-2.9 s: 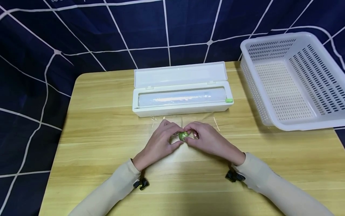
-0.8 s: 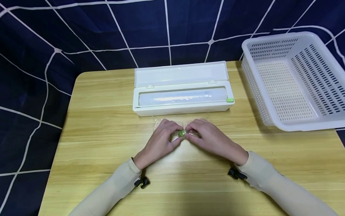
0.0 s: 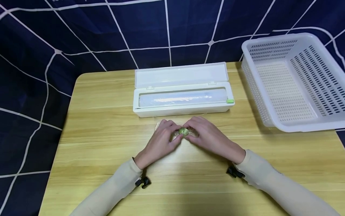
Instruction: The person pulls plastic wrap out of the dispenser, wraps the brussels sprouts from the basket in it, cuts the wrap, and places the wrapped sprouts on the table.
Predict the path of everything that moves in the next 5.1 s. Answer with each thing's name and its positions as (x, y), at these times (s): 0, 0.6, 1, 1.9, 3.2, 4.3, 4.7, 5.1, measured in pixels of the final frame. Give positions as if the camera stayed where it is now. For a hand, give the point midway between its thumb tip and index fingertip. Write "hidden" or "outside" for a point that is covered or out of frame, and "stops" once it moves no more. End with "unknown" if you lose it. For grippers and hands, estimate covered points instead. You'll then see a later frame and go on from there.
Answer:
left hand: (188, 133) (189, 134) (189, 132) (187, 128) (191, 132) (190, 129) (190, 129) (191, 126)

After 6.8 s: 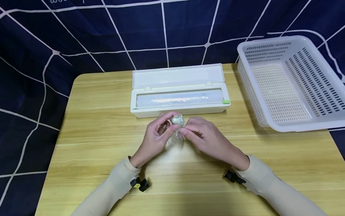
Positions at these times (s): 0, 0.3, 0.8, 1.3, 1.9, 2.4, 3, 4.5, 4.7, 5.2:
brussels sprout in clear plastic wrap: (178, 121) (179, 122) (181, 122) (181, 124) (183, 126) (185, 125) (186, 124) (185, 126) stops
left hand: (184, 121) (186, 122) (188, 123) (185, 124) (184, 122) (186, 125) (188, 126) (190, 127) (190, 127) (188, 126)
right hand: (188, 136) (188, 137) (189, 136) (189, 130) (185, 128) (187, 127) (189, 125) (190, 128) (189, 129) (188, 135)

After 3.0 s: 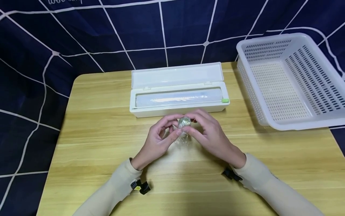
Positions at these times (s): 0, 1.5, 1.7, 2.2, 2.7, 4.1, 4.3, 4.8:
left hand: (187, 125) (189, 127) (188, 126) (187, 125) (186, 125) (187, 131) (187, 131) (184, 132)
right hand: (187, 124) (189, 127) (188, 128) (187, 135) (188, 136) (192, 134) (191, 126) (187, 129)

